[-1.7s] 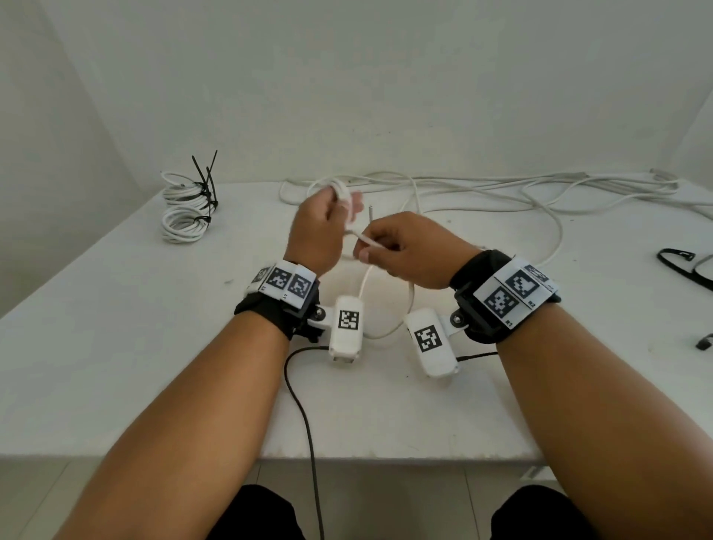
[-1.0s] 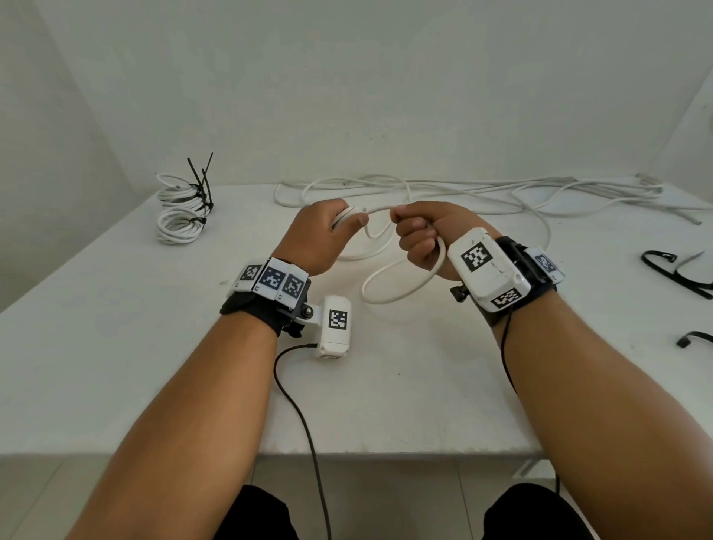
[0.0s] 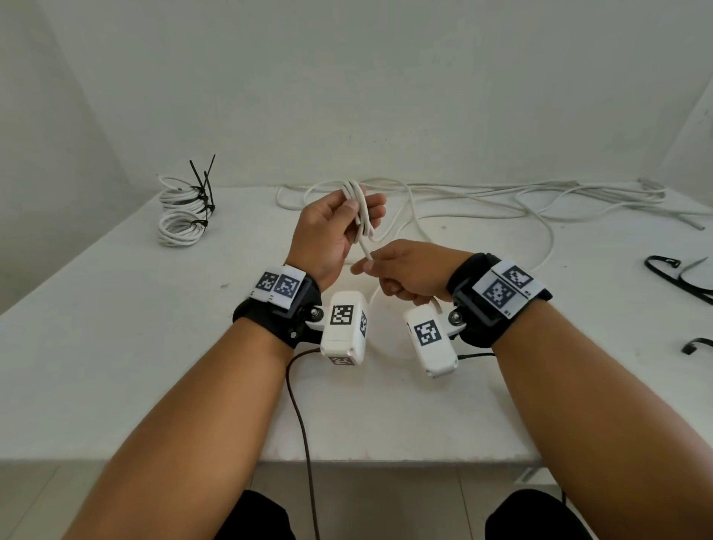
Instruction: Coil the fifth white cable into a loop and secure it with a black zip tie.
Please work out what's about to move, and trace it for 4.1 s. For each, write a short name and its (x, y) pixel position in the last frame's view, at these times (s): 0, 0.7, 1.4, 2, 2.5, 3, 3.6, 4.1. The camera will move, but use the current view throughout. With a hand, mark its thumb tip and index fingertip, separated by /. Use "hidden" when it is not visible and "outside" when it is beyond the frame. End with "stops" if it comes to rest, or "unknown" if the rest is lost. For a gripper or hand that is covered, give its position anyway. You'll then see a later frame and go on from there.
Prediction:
white cable (fifth): (359, 209) (366, 248) (353, 212) (366, 253) (357, 228) (365, 229) (347, 245) (360, 260)
left hand: (352, 206)/(371, 199) (366, 240)/(381, 267) (341, 201)/(368, 197) (369, 248)/(376, 276) (339, 189)/(361, 224) (341, 204)/(363, 232) (333, 208)/(344, 217) (360, 224)/(371, 235)
right hand: (363, 266)/(361, 279) (376, 239)/(397, 238) (364, 255)/(359, 277) (369, 252)/(380, 247) (381, 223)/(369, 225) (379, 220)/(379, 208) (347, 243)/(354, 252) (374, 246)/(381, 257)

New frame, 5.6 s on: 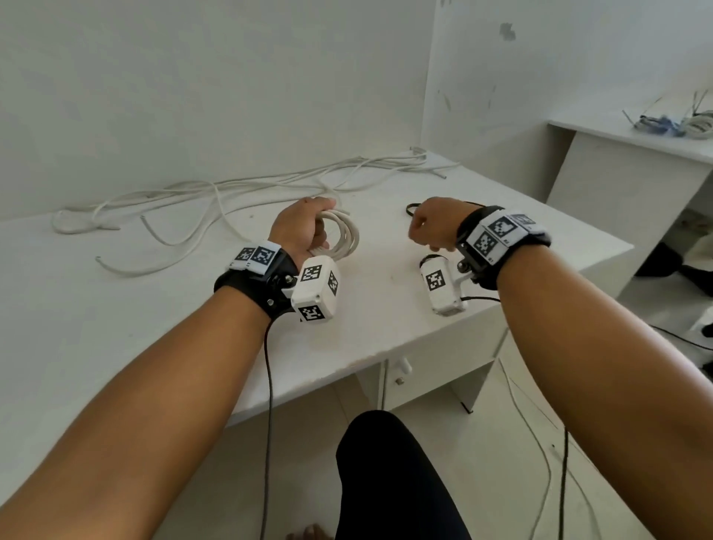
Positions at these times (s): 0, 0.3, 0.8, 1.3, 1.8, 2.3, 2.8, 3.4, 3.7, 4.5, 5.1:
white cable (fifth): (340, 234) (349, 235) (247, 230) (170, 252) (177, 259) (169, 261) (150, 262) (151, 255) (158, 258) (157, 256) (156, 251)
black zip tie: (427, 258) (429, 259) (314, 218) (211, 215) (192, 240) (180, 245) (156, 229) (161, 231) (165, 230) (164, 227) (170, 227)
left hand: (333, 205)/(317, 216) (342, 205)/(324, 216) (251, 198)/(228, 211) (189, 224)/(161, 234) (193, 232)/(199, 224) (196, 235)/(197, 228) (159, 228)/(158, 231) (163, 218)/(159, 230) (172, 229)/(167, 233) (171, 226)/(170, 224) (175, 215)/(171, 217)
right hand: (419, 234)/(422, 242) (450, 261)/(455, 258) (319, 197)/(321, 193) (216, 214)/(220, 211) (199, 244)/(193, 239) (200, 247)/(201, 233) (160, 253)/(153, 243) (172, 222)/(190, 225) (172, 228)/(193, 230) (178, 218)/(179, 218) (180, 216)/(174, 213)

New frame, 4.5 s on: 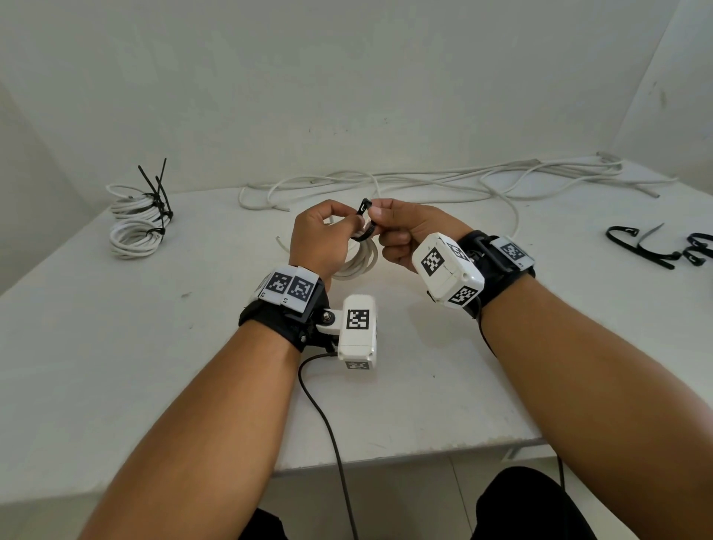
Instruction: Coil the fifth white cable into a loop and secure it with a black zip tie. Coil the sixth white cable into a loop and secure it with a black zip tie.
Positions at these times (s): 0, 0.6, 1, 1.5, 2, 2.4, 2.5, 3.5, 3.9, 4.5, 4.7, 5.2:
white cable (fifth): (360, 255) (361, 250) (361, 249) (374, 251) (381, 263) (372, 260) (354, 245) (136, 218) (137, 220) (126, 221) stops
black zip tie: (364, 224) (370, 225) (369, 219) (373, 217) (389, 207) (381, 215) (352, 206) (147, 193) (160, 206) (164, 202) stops
white cable (sixth): (375, 185) (375, 185) (375, 185) (375, 185) (375, 185) (375, 185) (375, 185) (375, 185) (375, 185) (375, 185) (377, 186) (386, 173)
left hand: (359, 221)/(361, 219) (365, 210)/(364, 212) (366, 210)/(367, 210) (365, 211)/(369, 224) (384, 226)/(364, 237) (368, 216)/(360, 232) (340, 198)/(344, 217) (131, 221)/(132, 206) (145, 222)/(147, 217) (356, 214)/(335, 224) (328, 211)/(331, 221) (319, 205)/(322, 207)
right hand: (370, 214)/(373, 215) (371, 212)/(369, 208) (375, 196)/(368, 205) (380, 189)/(377, 201) (384, 192)/(383, 211) (381, 196)/(376, 211) (374, 193)/(362, 211) (324, 301)/(369, 246) (327, 300)/(368, 246) (326, 301)/(366, 244) (328, 297)/(367, 245) (334, 275)/(366, 250)

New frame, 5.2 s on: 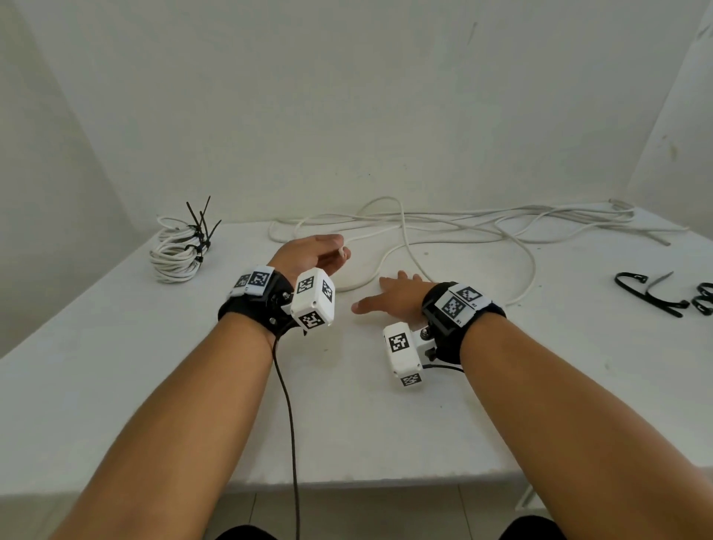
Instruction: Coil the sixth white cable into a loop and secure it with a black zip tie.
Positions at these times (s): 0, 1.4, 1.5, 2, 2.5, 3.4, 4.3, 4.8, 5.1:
white cable (sixth): (402, 217) (338, 274) (333, 273) (346, 256) (344, 223) (350, 273) (269, 220) (249, 239) (330, 260)
left hand: (341, 243)/(344, 245) (287, 231)/(284, 220) (281, 234)/(276, 219) (333, 267)/(350, 277) (318, 230)/(343, 227) (335, 265)/(345, 271) (232, 213)/(253, 199) (247, 243)/(255, 229) (319, 268)/(333, 279)
right hand: (352, 306)/(382, 284) (343, 286)/(336, 289) (346, 282)/(337, 285) (351, 253)/(358, 256) (367, 234)/(368, 271) (357, 276)/(351, 279) (379, 266)/(386, 287) (352, 279)/(361, 300) (379, 226)/(369, 242)

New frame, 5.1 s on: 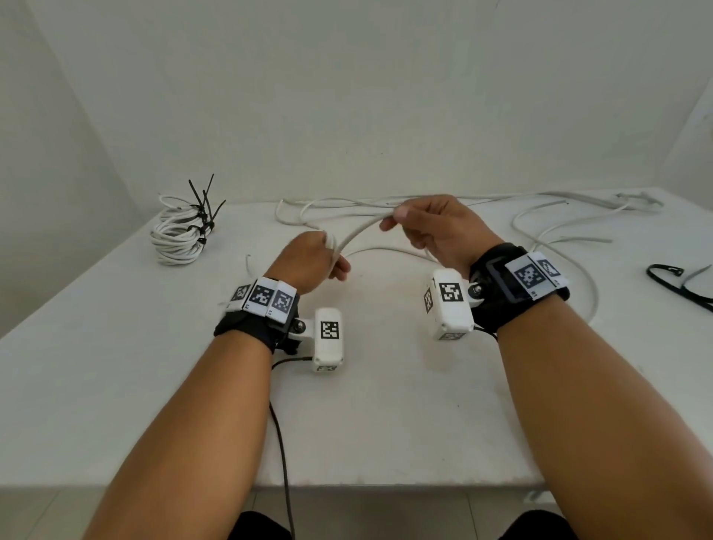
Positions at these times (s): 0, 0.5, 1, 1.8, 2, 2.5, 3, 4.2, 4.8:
white cable (sixth): (340, 245) (341, 218) (339, 236) (351, 235) (352, 232) (359, 244) (346, 247) (359, 264) (434, 272)
left hand: (328, 253)/(343, 265) (327, 197)/(351, 208) (345, 243)/(346, 249) (330, 206)/(364, 230) (333, 211)/(366, 218) (337, 220)/(356, 231) (326, 213)/(339, 220) (349, 234)/(360, 245) (458, 226)/(454, 235)
right hand: (395, 208)/(384, 226) (375, 225)/(364, 249) (351, 268)/(350, 276) (382, 230)/(373, 229) (381, 246)/(356, 243) (376, 237)/(368, 228) (347, 237)/(345, 232) (374, 246)/(384, 254) (450, 254)/(446, 265)

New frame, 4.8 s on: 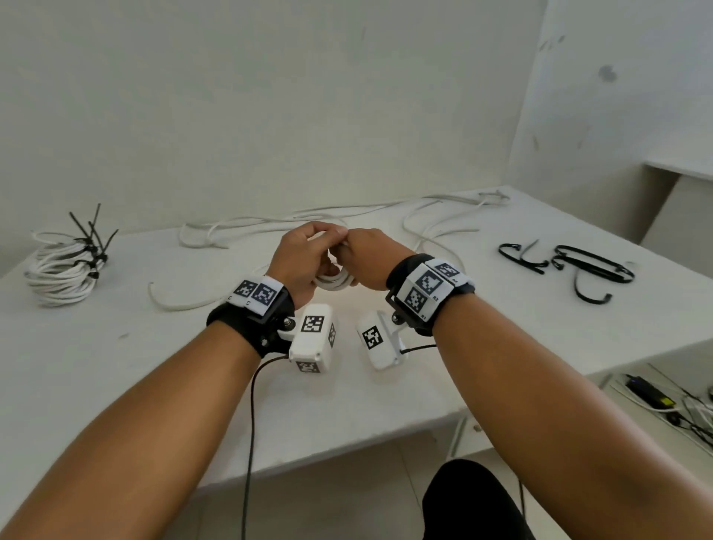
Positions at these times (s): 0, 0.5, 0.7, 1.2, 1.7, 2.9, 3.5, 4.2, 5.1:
white cable (sixth): (332, 271) (391, 263) (388, 264) (384, 262) (304, 268) (278, 283) (268, 287) (265, 287) (263, 291)
black zip tie: (516, 259) (516, 259) (502, 249) (467, 224) (341, 229) (276, 253) (267, 258) (265, 253) (262, 260)
left hand: (344, 229)/(342, 237) (386, 235)/(391, 239) (381, 236)/(386, 241) (378, 232)/(381, 240) (308, 238)/(304, 241) (271, 246)/(281, 253) (266, 251)/(270, 257) (254, 248)/(256, 259) (258, 254)/(253, 268)
right hand: (344, 254)/(343, 264) (490, 249)/(509, 247) (505, 257)/(513, 246) (477, 228)/(482, 232) (339, 211)/(329, 221) (280, 248)/(275, 252) (276, 273)/(270, 250) (268, 250)/(271, 250) (268, 255)/(271, 258)

